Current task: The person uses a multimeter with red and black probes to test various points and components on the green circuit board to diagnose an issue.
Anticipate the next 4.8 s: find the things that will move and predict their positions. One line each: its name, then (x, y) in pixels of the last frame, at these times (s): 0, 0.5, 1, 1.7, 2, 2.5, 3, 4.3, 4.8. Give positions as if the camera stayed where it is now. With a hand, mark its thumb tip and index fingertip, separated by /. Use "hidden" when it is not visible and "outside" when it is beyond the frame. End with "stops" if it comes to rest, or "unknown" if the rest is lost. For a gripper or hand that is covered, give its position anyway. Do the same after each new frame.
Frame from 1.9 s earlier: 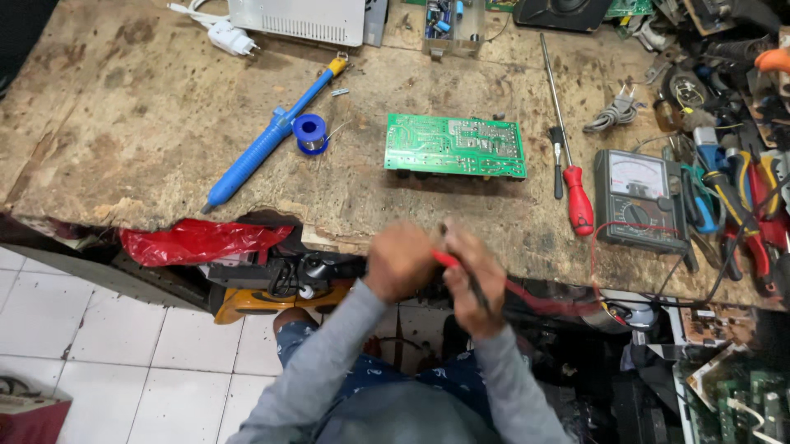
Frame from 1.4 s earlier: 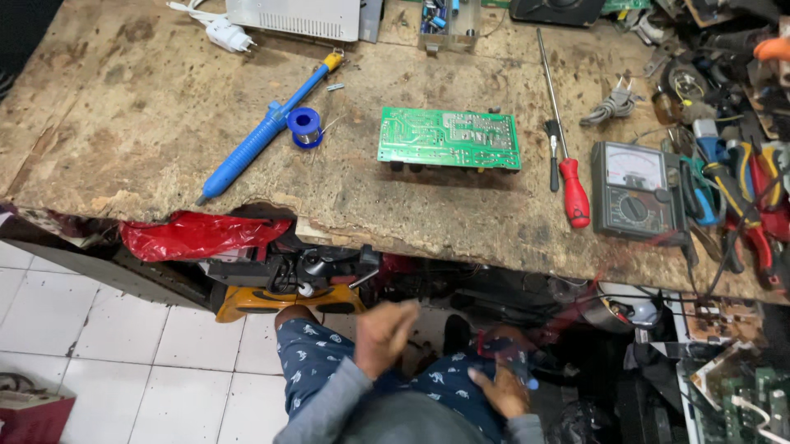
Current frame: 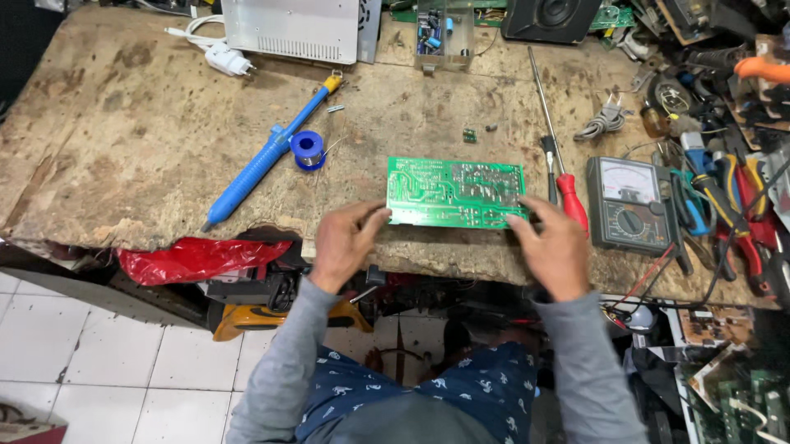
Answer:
blue solder wire spool: (309, 149) (306, 149) (291, 158) (343, 181) (345, 186) (350, 186) stops
orange-handled soldering iron: (744, 68) (744, 68) (635, 118) (489, 186) (475, 185) (467, 186) (464, 188) stops
left hand: (388, 206)/(385, 205) (327, 155)/(299, 138) (327, 158)/(304, 151) (364, 188)/(349, 162) (361, 189)/(347, 159) (364, 193)/(353, 159) stops
right hand: (517, 215)/(524, 200) (750, 101)/(747, 97) (722, 190)/(707, 168) (505, 186)/(500, 176) (495, 177)/(489, 177) (486, 178)/(480, 178) (482, 180)/(477, 179) (476, 188)/(474, 184) (483, 189)/(480, 185)

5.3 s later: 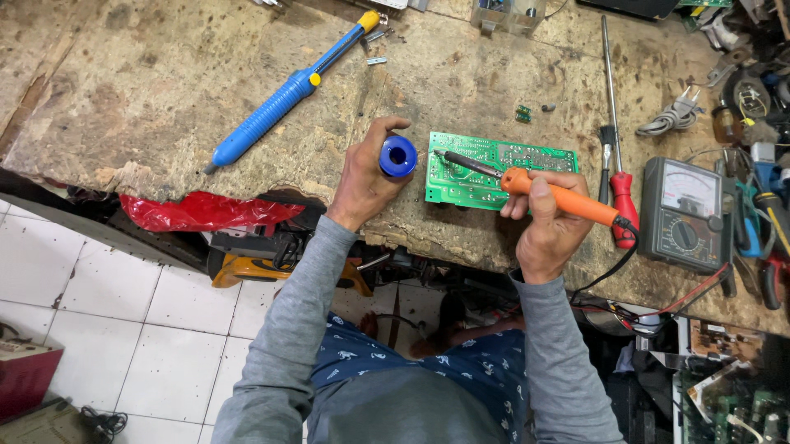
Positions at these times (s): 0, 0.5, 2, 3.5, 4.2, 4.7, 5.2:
orange-handled soldering iron: (518, 181) (528, 189) (518, 190) (521, 193) (520, 194) (537, 197) (526, 202)
right hand: (541, 182)/(534, 174) (552, 190)/(543, 182) (539, 190)/(533, 182) (542, 196)/(535, 186) (540, 196)/(535, 186) (560, 201)/(554, 190) (550, 205)/(543, 195)

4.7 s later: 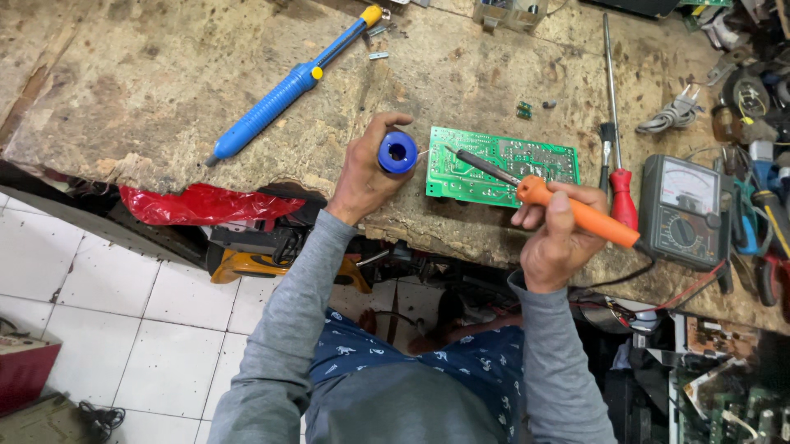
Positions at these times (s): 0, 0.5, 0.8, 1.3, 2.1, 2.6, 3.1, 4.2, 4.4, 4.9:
orange-handled soldering iron: (536, 191) (525, 197) (519, 197) (520, 200) (527, 204) (523, 204) (519, 204) (518, 205) (517, 204) (528, 211)
left hand: (412, 162)/(408, 122) (413, 172)/(416, 130) stops
right hand: (559, 194)/(553, 184) (549, 199)/(542, 190) (543, 200)/(537, 190) (543, 202)/(537, 193) (552, 208)/(545, 198) (546, 206)/(539, 197) (543, 207)/(536, 198) (539, 210)/(534, 200) (539, 209)/(534, 200) (553, 217)/(545, 207)

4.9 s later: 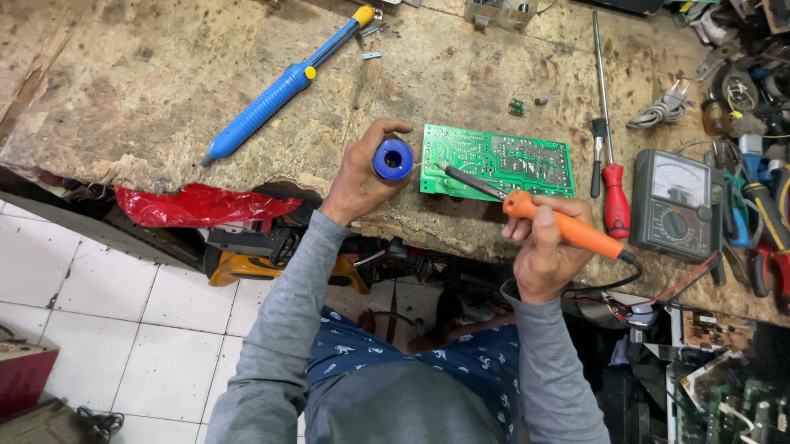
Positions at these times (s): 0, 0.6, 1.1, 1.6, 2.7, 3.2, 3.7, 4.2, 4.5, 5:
orange-handled soldering iron: (521, 205) (511, 200) (511, 200) (510, 200) (516, 205) (512, 206) (496, 219) (487, 227) stops
right hand: (545, 210)/(538, 201) (533, 205)/(527, 196) (534, 203)/(527, 194) (533, 203)/(526, 194) (542, 209)/(534, 199) (535, 210)/(529, 200) (509, 232)/(511, 219) (489, 242)/(495, 228) (498, 244)/(501, 228) (499, 240)/(502, 226)

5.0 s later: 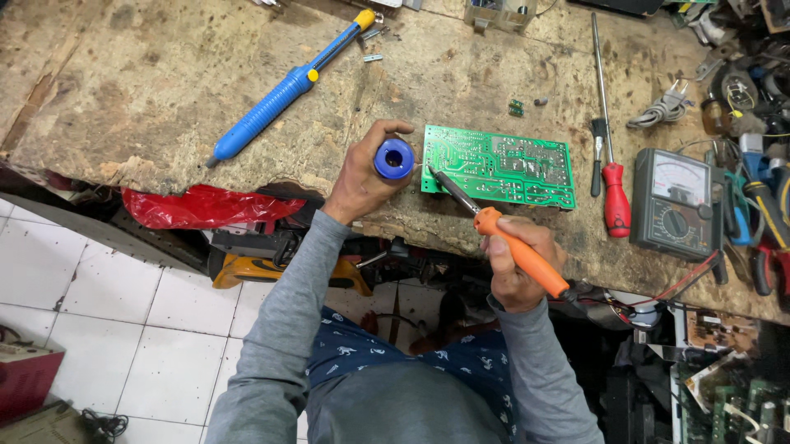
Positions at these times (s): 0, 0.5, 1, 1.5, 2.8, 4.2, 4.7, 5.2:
blue solder wire spool: (394, 159) (392, 158) (391, 157) (390, 158) (398, 130) (384, 91) stops
orange-handled soldering iron: (490, 222) (500, 220) (492, 220) (491, 223) (611, 187) stops
left hand: (411, 170)/(410, 130) (410, 170)/(408, 130) (409, 167)/(405, 129) (409, 167)/(405, 130) (426, 143)/(402, 105) (439, 165)/(437, 123) (433, 173)/(431, 131) (433, 174)/(431, 133)
right hand: (499, 237)/(502, 223) (512, 238)/(514, 221) (504, 235)/(507, 220) (503, 241)/(505, 226) (567, 207)/(590, 191) (559, 207)/(589, 188) stops

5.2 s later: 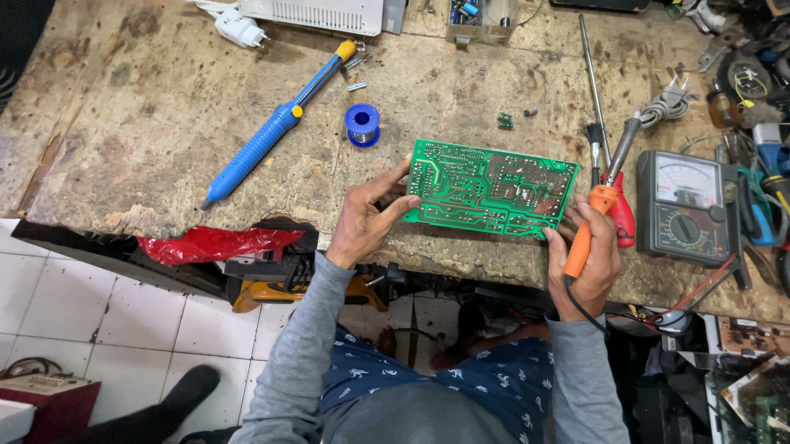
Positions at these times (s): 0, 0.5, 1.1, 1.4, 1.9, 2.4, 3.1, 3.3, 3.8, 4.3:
orange-handled soldering iron: (602, 200) (602, 201) (601, 201) (602, 201) (601, 203) (601, 202) (601, 200) (603, 197) (606, 173) (616, 166)
left hand: (419, 201)/(413, 161) (413, 200)/(411, 163) (407, 200)/(410, 163) (406, 199)/(410, 162) (407, 201)/(411, 164) (407, 200)/(411, 164) (408, 199)/(411, 162) (413, 201)/(412, 162) (416, 202)/(412, 162) (414, 188)/(412, 141)
right hand: (553, 226)/(584, 205) (552, 226)/(583, 206) (551, 227)/(581, 207) (551, 228)/(581, 208) (551, 226)/(581, 206) (552, 226)/(581, 206) (552, 226)/(579, 205) (553, 228)/(581, 204) (547, 207)/(590, 177) (544, 200)/(592, 171)

